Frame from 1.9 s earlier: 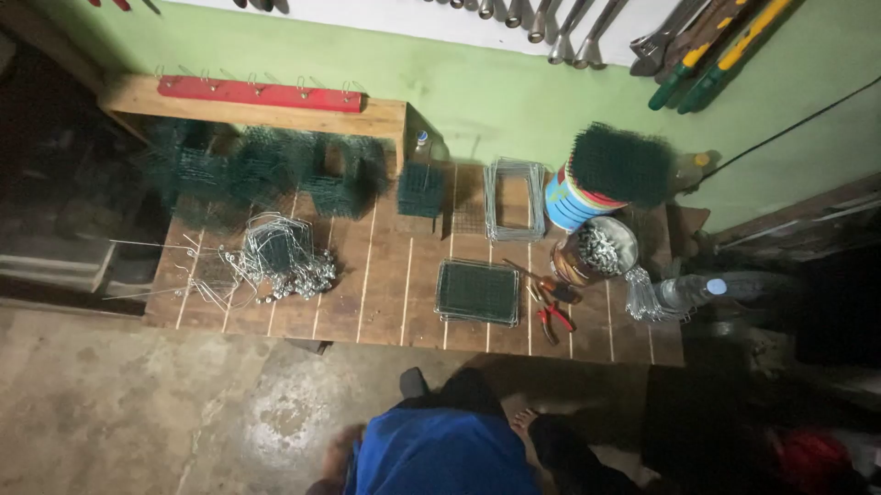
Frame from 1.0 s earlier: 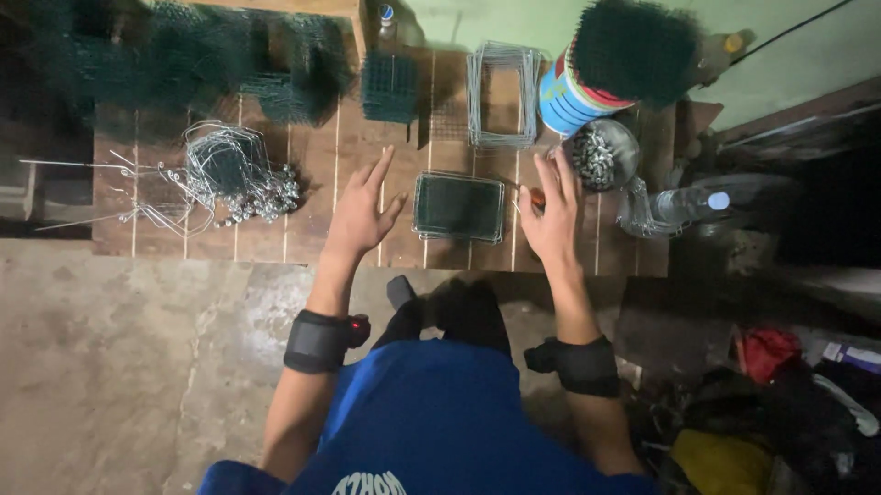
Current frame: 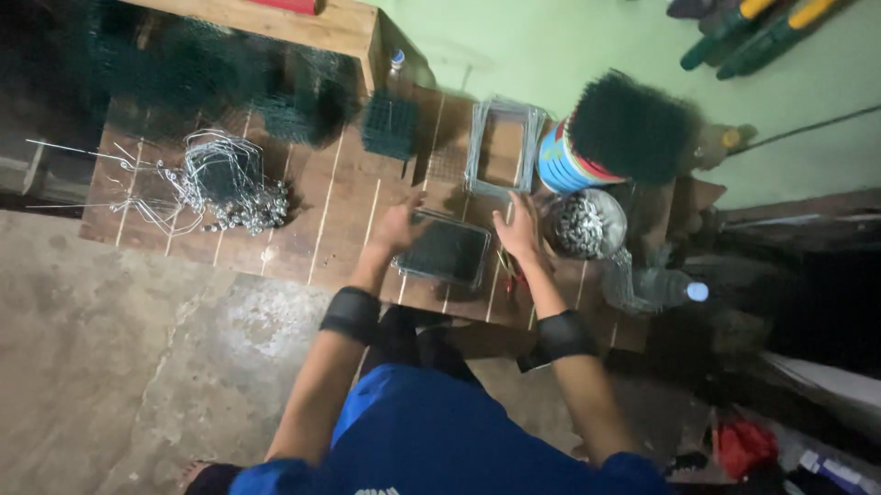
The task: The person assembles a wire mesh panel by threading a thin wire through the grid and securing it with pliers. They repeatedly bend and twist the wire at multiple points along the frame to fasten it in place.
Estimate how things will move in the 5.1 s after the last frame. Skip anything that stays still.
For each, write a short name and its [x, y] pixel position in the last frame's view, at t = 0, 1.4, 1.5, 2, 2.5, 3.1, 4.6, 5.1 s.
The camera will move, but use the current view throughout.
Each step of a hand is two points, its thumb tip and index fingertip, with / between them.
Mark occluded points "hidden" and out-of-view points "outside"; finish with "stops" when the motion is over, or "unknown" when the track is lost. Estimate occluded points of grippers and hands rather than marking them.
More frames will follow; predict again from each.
rectangular silver wire frame: hidden [495, 152] [492, 150] [481, 178] [519, 197] [473, 189] [501, 80] [513, 74]
left hand: [430, 220]/[424, 191] [458, 169]/[457, 167] [458, 166]/[459, 169] [437, 165]/[441, 148] [433, 186]/[441, 165] [386, 178]/[390, 175] [436, 124]/[432, 99] [455, 123]/[446, 99]
right hand: [496, 211]/[512, 188] [514, 187]/[520, 177] [514, 188]/[518, 177] [550, 204]/[539, 193] [612, 214]/[599, 195] [546, 188]/[554, 164] [640, 163]/[649, 151] [632, 131]/[658, 122]

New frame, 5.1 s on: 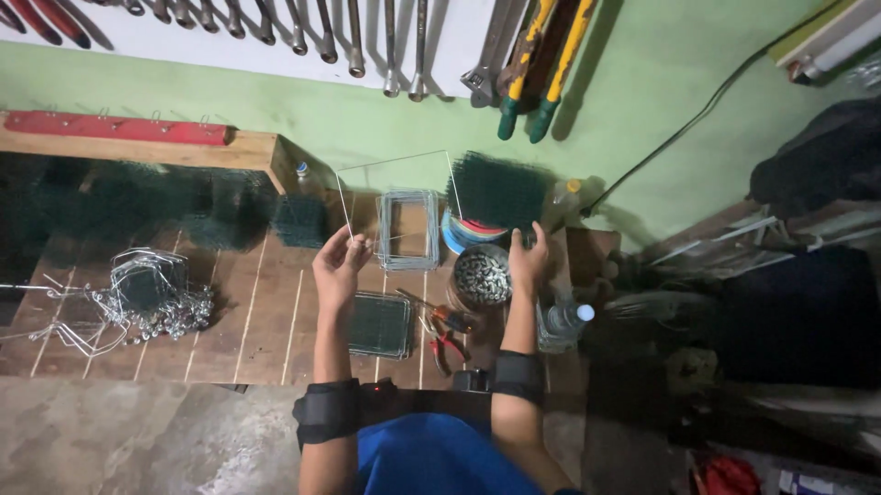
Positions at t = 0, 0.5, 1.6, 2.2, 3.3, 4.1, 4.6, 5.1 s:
rectangular silver wire frame: [399, 199] [409, 192] [400, 196] [420, 203] [385, 201] [408, 202] [409, 207] [418, 161]
green wire mesh sheet: hidden [500, 193] [500, 195] [448, 196] [399, 223] [401, 221] [390, 221] [380, 207]
left hand: [358, 240]/[351, 224] [370, 230]/[362, 214] [352, 241]/[346, 224] [370, 244]/[368, 230] [333, 242]/[331, 230] [352, 241]/[350, 223] [368, 263]/[355, 230] [352, 251]/[338, 232]
right hand: [516, 228]/[535, 219] [513, 220]/[539, 215] [530, 222]/[544, 215] [505, 227]/[516, 221] [456, 230]/[456, 223] [467, 215]/[452, 225] [468, 213]/[453, 222] [469, 209]/[455, 205]

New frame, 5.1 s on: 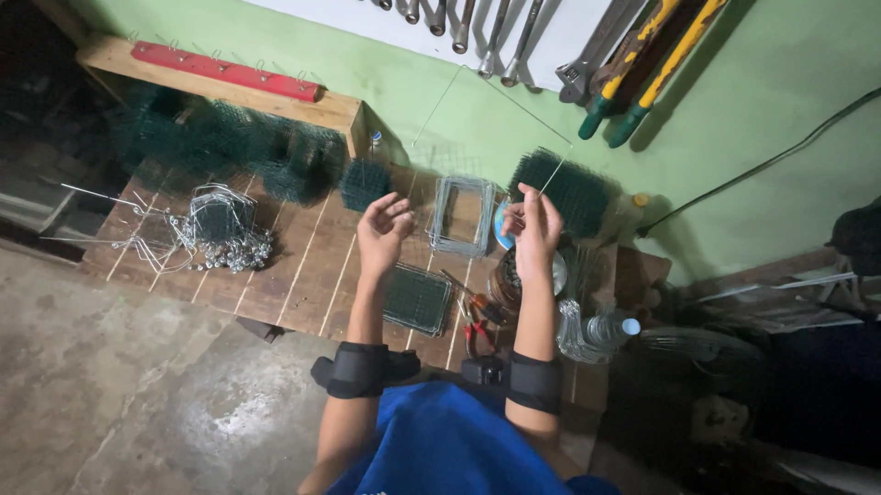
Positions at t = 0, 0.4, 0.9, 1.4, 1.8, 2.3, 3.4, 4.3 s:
rectangular silver wire frame: [491, 138] [481, 135] [464, 147] [448, 157] [451, 158] [427, 142] [367, 104] [344, 102]
green wire mesh sheet: [440, 179] [435, 163] [442, 153] [444, 151] [454, 153] [430, 136] [371, 99] [349, 97]
left hand: [406, 216]/[396, 194] [406, 206]/[391, 192] [420, 203]/[398, 196] [431, 208]/[421, 183] [433, 209]/[422, 180] [407, 196]/[400, 163] [340, 160]/[342, 129] [314, 153]/[318, 122]
right hand: [532, 194]/[518, 188] [509, 202]/[500, 196] [501, 201]/[490, 196] [494, 201]/[499, 177] [504, 204]/[521, 174] [484, 189]/[506, 164] [414, 157]/[433, 140] [394, 182]/[423, 147]

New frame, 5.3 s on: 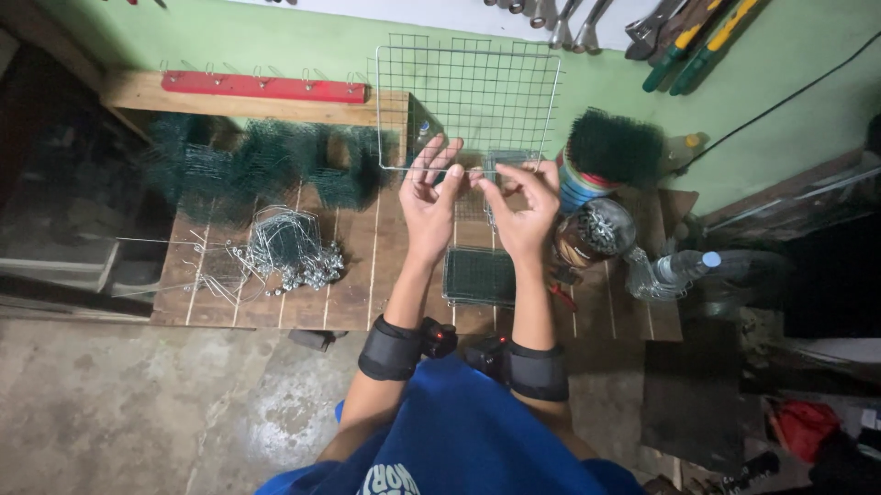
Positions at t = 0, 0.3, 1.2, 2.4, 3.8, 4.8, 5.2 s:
rectangular silver wire frame: [467, 111] [469, 111] [482, 122] [486, 113] [502, 139] [526, 156] [533, 157]
green wire mesh sheet: [471, 106] [474, 105] [500, 113] [494, 106] [504, 131] [531, 150] [540, 151]
left hand: [456, 169]/[442, 136] [456, 170]/[442, 138] [470, 177]/[458, 139] [470, 178]/[459, 145] [488, 192]/[481, 159] [526, 200]/[512, 174] [534, 201]/[519, 176]
right hand: [481, 184]/[498, 167] [486, 186]/[501, 164] [501, 185]/[510, 178] [504, 184]/[513, 169] [523, 199]/[529, 194] [551, 292]/[554, 277] [541, 306]/[551, 290]

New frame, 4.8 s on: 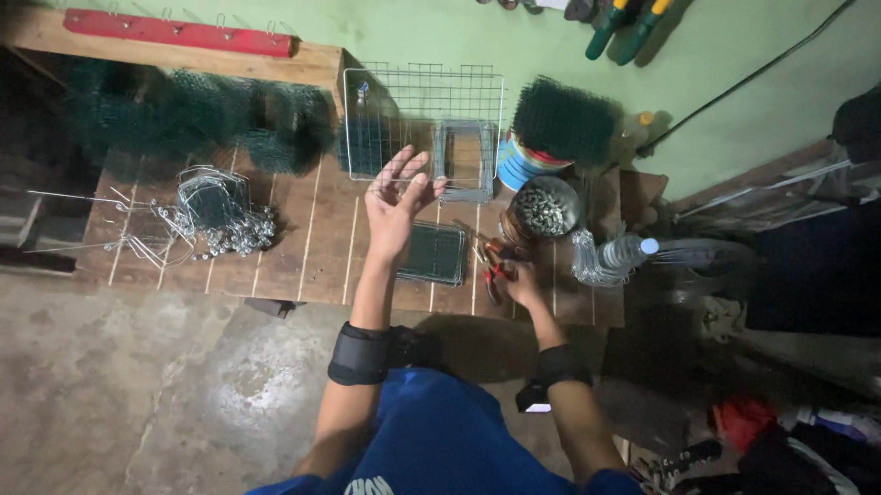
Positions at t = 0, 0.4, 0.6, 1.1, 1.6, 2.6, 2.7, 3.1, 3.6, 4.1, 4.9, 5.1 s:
rectangular silver wire frame: [423, 127] [431, 128] [432, 132] [425, 109] [416, 64] [378, 90] [380, 94] [341, 65] [320, 82] [307, 84] [349, 96] [348, 94]
green wire mesh sheet: [428, 121] [439, 123] [439, 127] [428, 103] [421, 55] [384, 85] [386, 89] [348, 58] [324, 64] [312, 70] [352, 84] [351, 84]
red-handled pliers: [493, 272] [494, 269] [492, 268] [495, 246] [483, 157] [422, 177] [423, 178] [389, 162] [384, 157] [391, 182] [419, 187] [416, 187]
left hand: [420, 176]/[411, 147] [429, 177]/[420, 148] [429, 183]/[419, 153] [423, 165]/[413, 131] [407, 134]/[398, 95] [346, 144]/[354, 111] [346, 145]/[354, 112] [333, 133]/[330, 93] [327, 141]/[308, 98] [314, 153]/[297, 108] [342, 164]/[330, 119] [345, 164]/[332, 121]
right hand: [493, 271]/[499, 256] [482, 285]/[495, 269] [484, 283]/[501, 265] [490, 258]/[497, 235] [464, 156]/[484, 132] [401, 164]/[423, 148] [401, 164]/[422, 149] [380, 150]/[387, 130] [378, 159]/[381, 152] [367, 173]/[380, 168] [386, 163]/[386, 160] [386, 162]/[383, 164]

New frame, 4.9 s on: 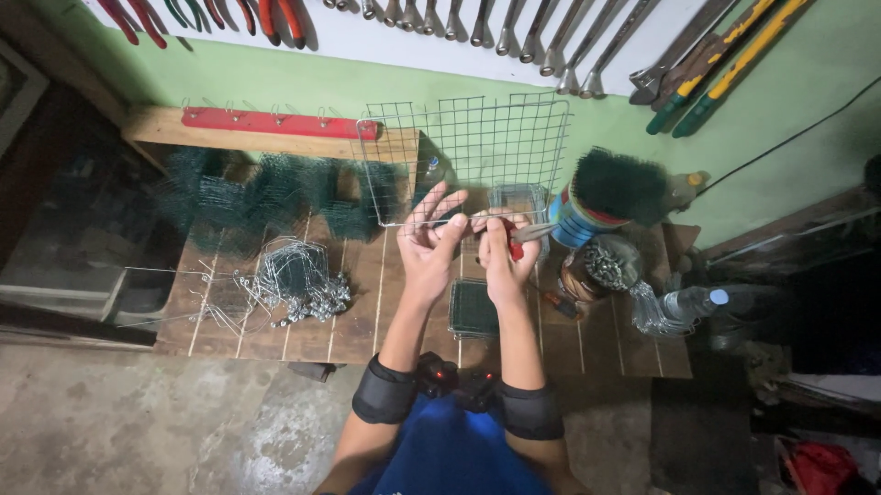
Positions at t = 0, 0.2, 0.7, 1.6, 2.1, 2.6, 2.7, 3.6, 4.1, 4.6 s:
rectangular silver wire frame: [464, 165] [463, 163] [453, 159] [461, 169] [444, 179] [442, 156] [446, 155] [490, 187] stops
green wire mesh sheet: [468, 155] [467, 155] [459, 151] [464, 160] [458, 159] [448, 145] [452, 147] [494, 181] [506, 178] [501, 179]
red-handled pliers: [523, 239] [520, 239] [491, 232] [479, 246] [477, 233] [494, 232] [503, 232] [529, 242] stops
left hand: [459, 221]/[444, 184] [461, 221]/[445, 186] [452, 213]/[437, 179] [458, 221]/[443, 186] [457, 222]/[442, 195] [446, 211]/[428, 175] [444, 209]/[431, 175] [460, 219]/[463, 193] [468, 220]/[472, 193] [472, 224]/[471, 194]
right hand: [493, 220]/[491, 217] [492, 219]/[488, 220] [483, 228]/[477, 223] [495, 229]/[468, 228] [488, 225]/[464, 226] [481, 224]/[475, 218] [486, 225]/[486, 216] [493, 239]/[513, 222] [504, 231]/[520, 225] [504, 241]/[524, 220]

